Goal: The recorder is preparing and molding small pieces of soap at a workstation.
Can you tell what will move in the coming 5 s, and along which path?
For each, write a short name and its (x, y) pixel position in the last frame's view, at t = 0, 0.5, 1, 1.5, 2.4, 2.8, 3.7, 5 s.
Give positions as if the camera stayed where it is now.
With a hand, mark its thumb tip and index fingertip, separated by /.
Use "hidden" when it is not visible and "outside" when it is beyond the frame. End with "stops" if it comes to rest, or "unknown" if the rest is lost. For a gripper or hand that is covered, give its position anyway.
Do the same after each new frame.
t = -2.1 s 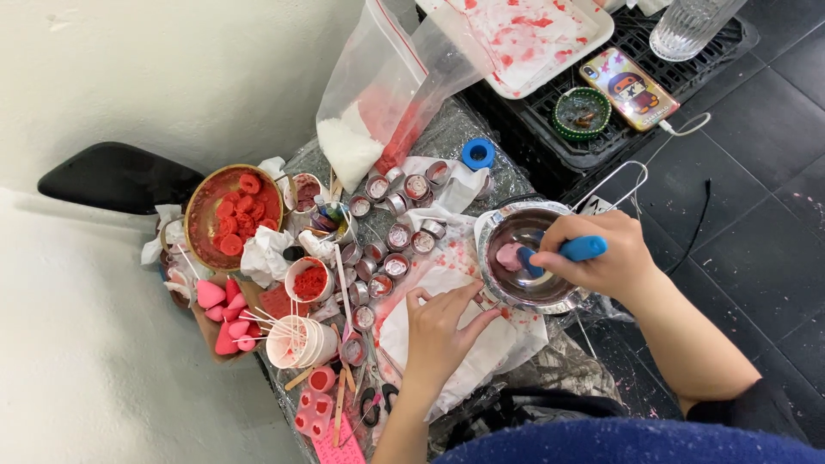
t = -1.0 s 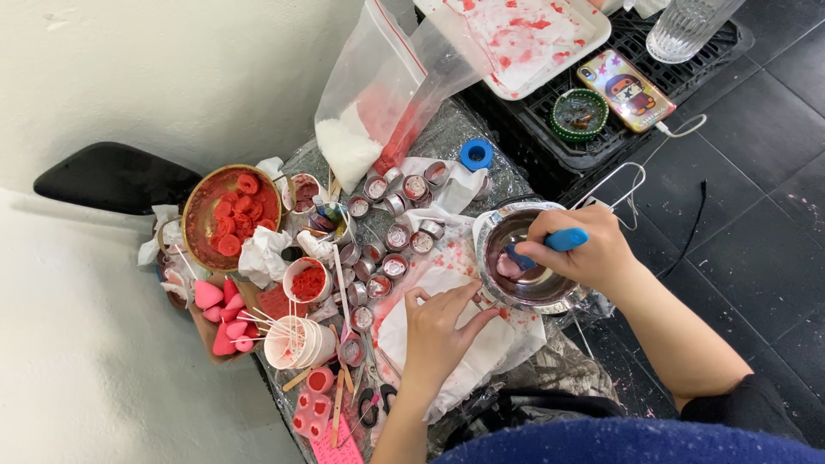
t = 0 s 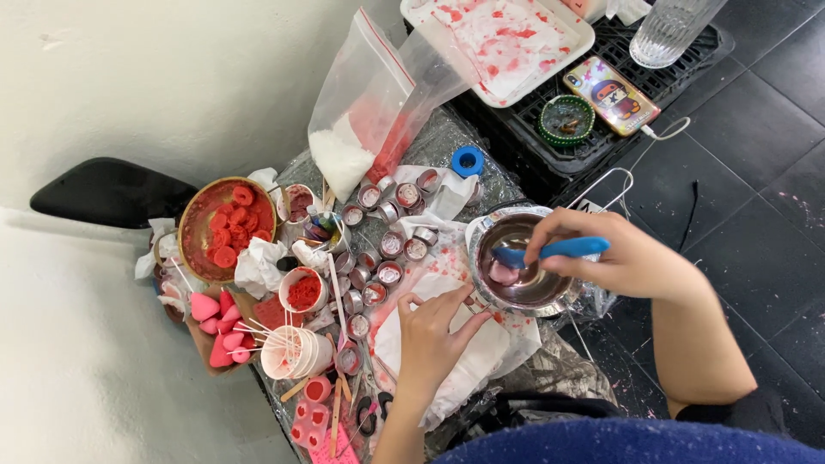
blue silicone spatula: (552, 251) (582, 244) (558, 265) (564, 264) (573, 275) (580, 295) (615, 287) (581, 267)
pink soap lump: (503, 272) (520, 292) (501, 272) (513, 250) (510, 256) (514, 282) (512, 266) (524, 271)
right hand: (545, 265)/(539, 251) (569, 250)/(567, 253) (538, 282)/(542, 269) (542, 282)/(548, 270) (559, 275)/(556, 274) (569, 281)/(560, 288) (625, 275)/(608, 286) (567, 243)/(559, 263)

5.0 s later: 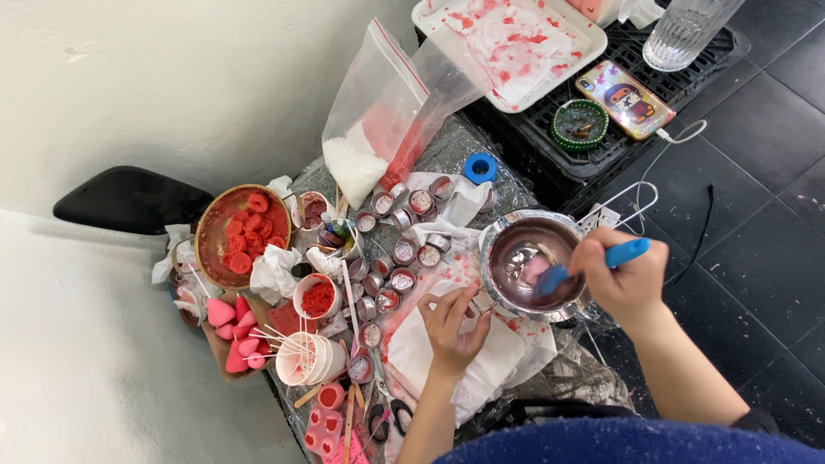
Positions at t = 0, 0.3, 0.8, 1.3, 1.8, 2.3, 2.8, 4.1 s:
blue silicone spatula: (593, 264) (581, 265) (594, 259) (602, 254) (623, 247) (588, 260) (605, 257) (589, 242)
pink soap lump: (536, 268) (514, 265) (527, 270) (552, 254) (528, 275) (502, 253) (532, 280) (516, 265)
right hand: (579, 240)/(571, 261) (579, 239)/(570, 261) (588, 234)/(575, 261) (593, 233)/(582, 258) (637, 229)/(629, 233) (587, 251)/(596, 253) (613, 235)/(612, 240) (589, 217)/(591, 223)

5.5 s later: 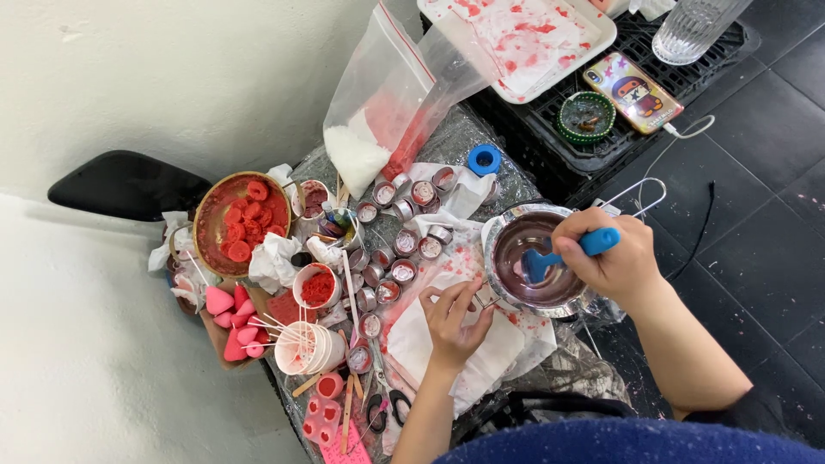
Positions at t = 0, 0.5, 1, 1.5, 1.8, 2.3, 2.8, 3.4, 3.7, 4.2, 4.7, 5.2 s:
blue silicone spatula: (570, 253) (581, 252) (561, 258) (557, 254) (554, 255) (549, 254) (575, 254) (583, 258) (592, 250) (591, 252) (584, 257) (574, 252)
pink soap lump: (522, 267) (525, 269) (514, 270) (511, 269) (510, 267) (509, 264) (514, 270) (530, 272) (537, 264) (531, 271) (521, 274) (508, 256)
right hand: (554, 238)/(564, 237) (569, 230)/(575, 234) (537, 247)/(550, 244) (533, 245)/(546, 243) (529, 246)/(544, 245) (526, 242)/(544, 241) (572, 230)/(575, 235) (580, 234)/(579, 241) (584, 229)/(580, 236) (585, 227)/(580, 232) (581, 230)/(578, 236) (580, 230)/(574, 238)

